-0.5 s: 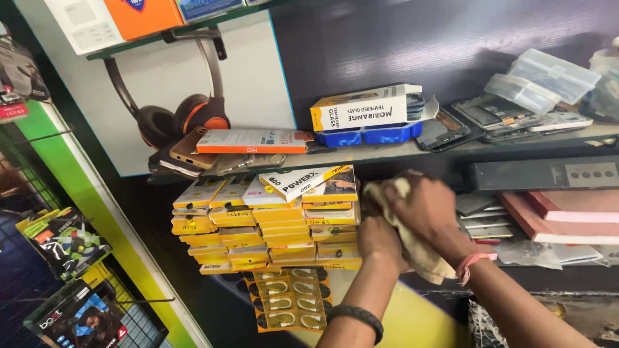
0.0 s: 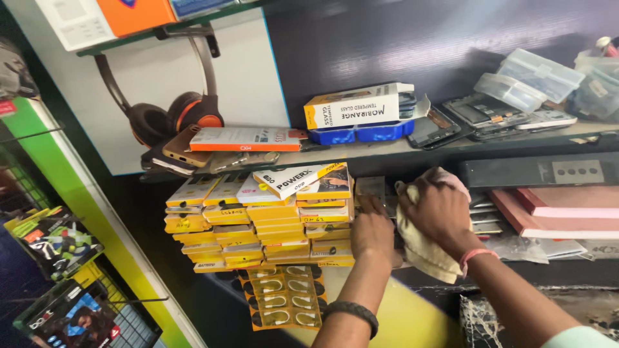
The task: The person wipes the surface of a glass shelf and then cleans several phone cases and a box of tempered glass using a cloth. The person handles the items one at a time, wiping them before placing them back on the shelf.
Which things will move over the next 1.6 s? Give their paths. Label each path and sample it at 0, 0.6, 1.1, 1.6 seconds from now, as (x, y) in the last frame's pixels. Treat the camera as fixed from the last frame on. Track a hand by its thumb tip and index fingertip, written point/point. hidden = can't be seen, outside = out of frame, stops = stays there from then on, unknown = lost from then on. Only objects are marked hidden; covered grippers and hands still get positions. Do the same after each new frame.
pale yellow cloth: (424, 237) (478, 247) (426, 224) (440, 224)
left hand: (389, 252)/(372, 200) (399, 255)/(373, 199) (406, 231)/(394, 197) (400, 229)/(392, 195)
right hand: (402, 193)/(421, 189) (531, 207)/(501, 204) (415, 211)/(419, 189) (450, 201)/(452, 189)

